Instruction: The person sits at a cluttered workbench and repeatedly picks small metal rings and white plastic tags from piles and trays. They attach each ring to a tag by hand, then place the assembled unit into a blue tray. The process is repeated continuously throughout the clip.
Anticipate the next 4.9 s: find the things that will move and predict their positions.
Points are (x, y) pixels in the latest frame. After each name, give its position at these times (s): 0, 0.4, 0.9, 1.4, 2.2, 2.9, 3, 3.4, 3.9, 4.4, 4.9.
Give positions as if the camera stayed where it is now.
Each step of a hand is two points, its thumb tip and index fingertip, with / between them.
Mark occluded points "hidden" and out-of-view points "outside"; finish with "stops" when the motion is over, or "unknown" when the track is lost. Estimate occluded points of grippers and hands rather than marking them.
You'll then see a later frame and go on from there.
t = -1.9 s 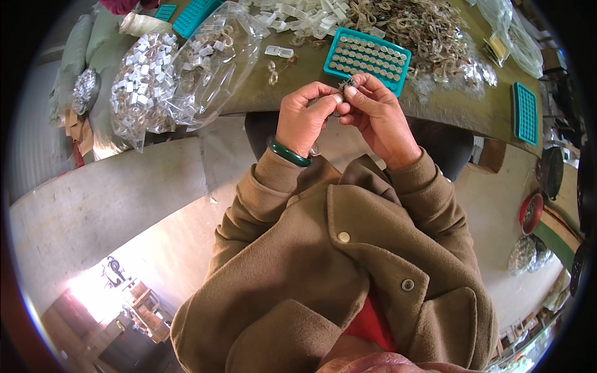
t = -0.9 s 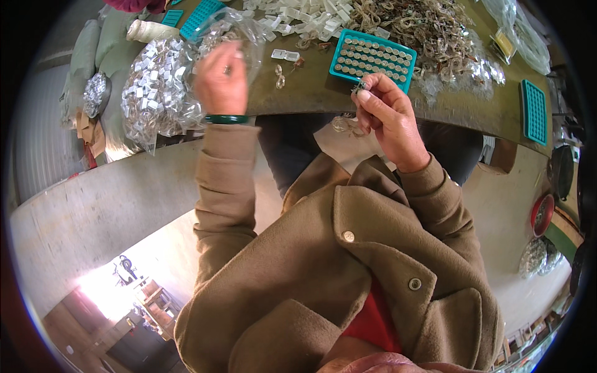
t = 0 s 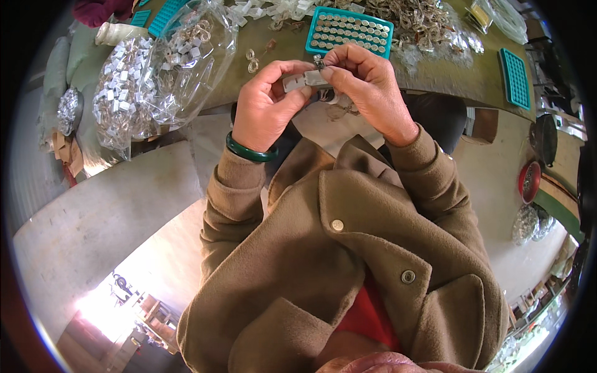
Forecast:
coiled LED wire string with small circuit board: (336, 101) (322, 106) (323, 103) (314, 99) (306, 96) (325, 85) (335, 87) (346, 93) (363, 120) (370, 104) (373, 101)
small white hinged plastic case: (303, 80) (297, 65) (301, 54) (291, 64) (284, 55) (284, 68) (289, 67) (321, 67) (349, 75) (350, 69) (352, 62)
left hand: (309, 87)/(308, 69) (298, 71)/(300, 57) (301, 72)/(298, 54) (290, 70)/(294, 65) (285, 65)/(279, 55) (267, 78)/(282, 62) (272, 75)/(287, 64) (318, 81)/(326, 74) (346, 89)/(352, 86) (343, 85)/(352, 79) (347, 77)/(354, 71)
right hand: (328, 71)/(325, 70) (322, 73)/(321, 74) (312, 73)/(312, 74) (312, 83)/(307, 68) (300, 70)/(304, 66) (309, 81)/(313, 74) (315, 81)/(318, 74) (385, 55)/(384, 51) (382, 53)/(385, 48) (388, 54)/(385, 45) (381, 54)/(380, 45)

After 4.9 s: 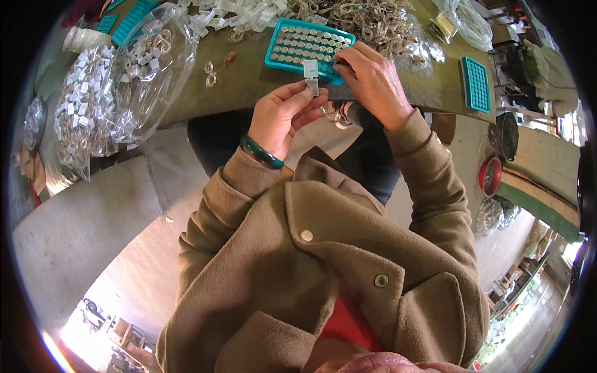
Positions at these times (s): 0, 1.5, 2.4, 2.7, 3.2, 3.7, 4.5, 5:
coiled LED wire string with small circuit board: (331, 114) (323, 117) (320, 134) (314, 134) (320, 136) (334, 137) (317, 157) (307, 151)
small white hinged plastic case: (311, 76) (304, 76) (310, 81) (310, 93) (308, 102) (319, 107) (333, 115) (323, 107)
left hand: (305, 90)/(313, 84) (302, 92)/(309, 85) (300, 99)/(309, 92) (294, 100)/(311, 98) (291, 95)/(305, 100) (315, 113)/(323, 120) (329, 115)/(338, 121) (311, 104)/(326, 107)
right hand: (340, 66)/(340, 58) (327, 80)/(322, 70) (308, 87)/(309, 93) (309, 88)/(299, 98) (316, 105)/(300, 89) (331, 129)/(327, 108) (362, 102)/(363, 99) (348, 110)/(342, 102)

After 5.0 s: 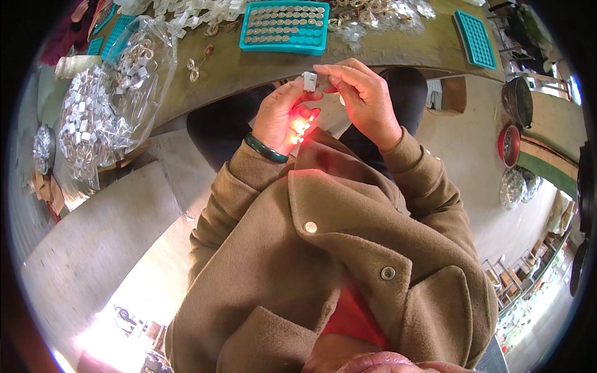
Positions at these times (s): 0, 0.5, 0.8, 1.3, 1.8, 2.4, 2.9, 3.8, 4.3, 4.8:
coiled LED wire string with small circuit board: (299, 129) (293, 136) (292, 135) (284, 130) (238, 144) (206, 122) (205, 140) (220, 120) (228, 109) (217, 98)
small white hinged plastic case: (309, 81) (310, 84) (308, 83) (298, 86) (235, 93) (209, 97) (188, 100) (250, 82) hidden hidden
coiled LED wire string with small circuit board: (195, 68) (195, 68) (195, 68) (195, 68) (195, 68) (195, 68) (220, 97) (284, 70) (277, 70) (272, 75)
left hand: (295, 79)/(313, 81) (296, 81)/(310, 87) (295, 80)/(309, 86) (288, 83)/(297, 89) (237, 95)/(241, 100) (182, 89)/(191, 79) (204, 83)/(214, 86) (278, 66)/(275, 63) (229, 53)/(234, 48) (200, 30)/(192, 19)
right hand: (334, 79)/(325, 72) (324, 83)/(322, 80) (318, 85)/(316, 78) (310, 87)/(308, 80) (251, 91)/(246, 86) (212, 48)/(210, 44) (220, 82)/(212, 66) (285, 53)/(286, 52) (291, 44)/(295, 43) (281, 56)/(286, 55)

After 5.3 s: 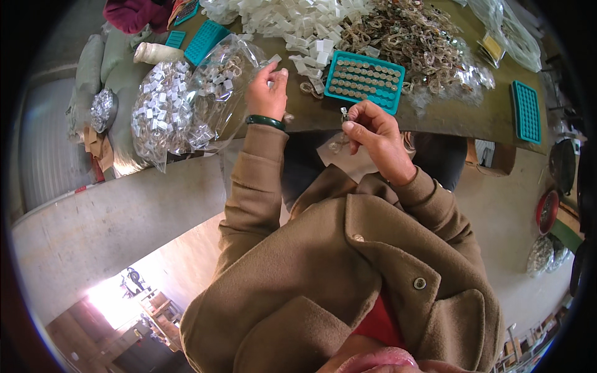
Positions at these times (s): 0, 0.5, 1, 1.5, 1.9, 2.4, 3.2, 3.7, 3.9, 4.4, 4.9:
coiled LED wire string with small circuit board: (288, 117) (296, 126) (305, 136) (316, 148) (312, 150) (314, 152) (316, 154) (307, 158) (315, 153) (341, 166) (336, 165)
small white hinged plastic case: hidden hidden hidden hidden (302, 126) hidden hidden hidden (297, 138) (310, 141) (308, 143)
small white hinged plastic case: (274, 61) (278, 64) (315, 97) (321, 98) (319, 103) (313, 97) (323, 94) (306, 105) (302, 108) (320, 109) (324, 107)
left hand: (287, 72)/(280, 63) (282, 64)/(275, 63) (308, 92)/(313, 103) (321, 115)/(322, 99) (319, 121)/(318, 103) (314, 116)/(314, 100) (318, 113)/(318, 99) (305, 114)/(314, 107) (298, 112)/(310, 102) (313, 113)/(323, 109) (325, 112)/(328, 113)
right hand: (346, 125)/(351, 123) (340, 127)/(344, 126) (324, 119)/(326, 118) (338, 112)/(338, 116) (332, 121)/(333, 122) (327, 121)/(323, 102) (326, 113)/(327, 111) (334, 125)/(330, 107) (331, 128)/(327, 114) (350, 130)/(349, 123) (349, 118)/(341, 119)

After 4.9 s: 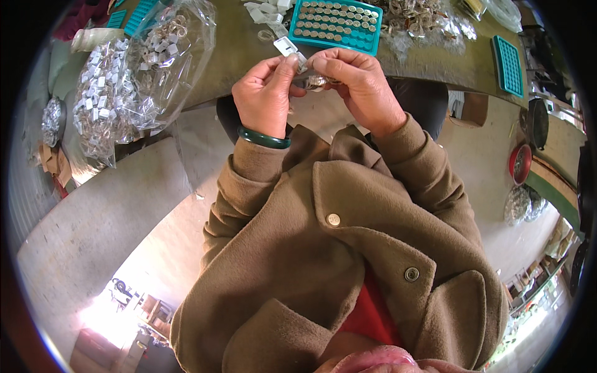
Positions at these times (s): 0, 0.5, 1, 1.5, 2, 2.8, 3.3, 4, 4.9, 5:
coiled LED wire string with small circuit board: (310, 118) (305, 115) (319, 126) (312, 119) (317, 118) (318, 116) (316, 119) (316, 117) (320, 121) (321, 122)
small white hinged plastic case: (273, 97) (270, 99) (271, 101) (294, 97) hidden hidden hidden (298, 92) hidden hidden
coiled LED wire string with small circuit board: (317, 83) (321, 91) (311, 89) (331, 81) (345, 84) (337, 87) (331, 90) (329, 85) (329, 94) (329, 94)
small white hinged plastic case: (290, 52) (285, 58) (286, 61) (303, 55) (319, 67) (321, 52) (318, 56) (309, 51) (325, 56) (324, 56)
left hand: (291, 58)/(294, 60) (275, 60)/(288, 63) (270, 64)/(284, 58) (299, 67)/(306, 62) (321, 78)/(326, 72) (318, 68)/(324, 59) (314, 73)/(318, 62) (303, 61)/(311, 61) (322, 72)/(327, 66) (321, 73)/(325, 65)
right hand: (322, 61)/(312, 64) (322, 74)/(314, 76) (316, 78)/(314, 73) (379, 44)/(377, 39) (352, 34)/(349, 27) (343, 53)/(349, 44) (331, 74)/(324, 67) (343, 35)/(340, 32) (336, 69)/(331, 63) (337, 73)/(331, 65)

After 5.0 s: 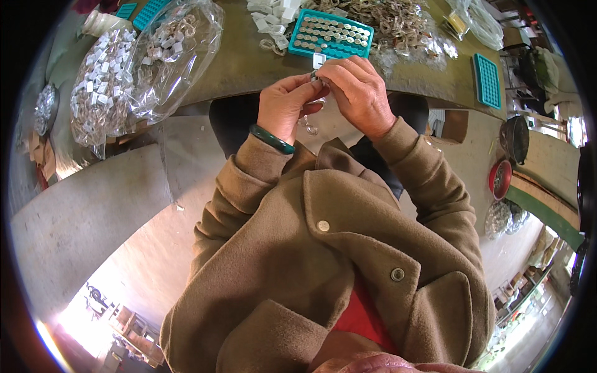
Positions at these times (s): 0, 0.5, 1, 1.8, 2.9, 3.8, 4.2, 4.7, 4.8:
coiled LED wire string with small circuit board: (311, 128) (316, 121) (326, 133) (343, 147) hidden (339, 142) (339, 141) (338, 140) hidden
coiled LED wire string with small circuit board: (320, 102) (325, 99) (328, 117) (339, 118) (333, 132) (329, 126) (327, 128) (325, 124) (330, 124)
small white hinged plastic case: (319, 66) (321, 62) (328, 74) (325, 85) (345, 97) (346, 92) (343, 91) stops
left hand: (314, 82)/(318, 75) (311, 78)/(316, 70) (310, 79)/(325, 76) (312, 80)/(328, 86) (339, 95)/(352, 102) (337, 83)/(346, 95) (332, 83)/(343, 93) (332, 82)/(337, 92) (335, 83)/(338, 92)
right hand: (330, 82)/(325, 73) (325, 64)/(331, 55) (331, 72)/(317, 79) (331, 99)/(318, 72) (374, 93)/(376, 84) (359, 93)/(360, 89) (355, 94)/(353, 89) stops

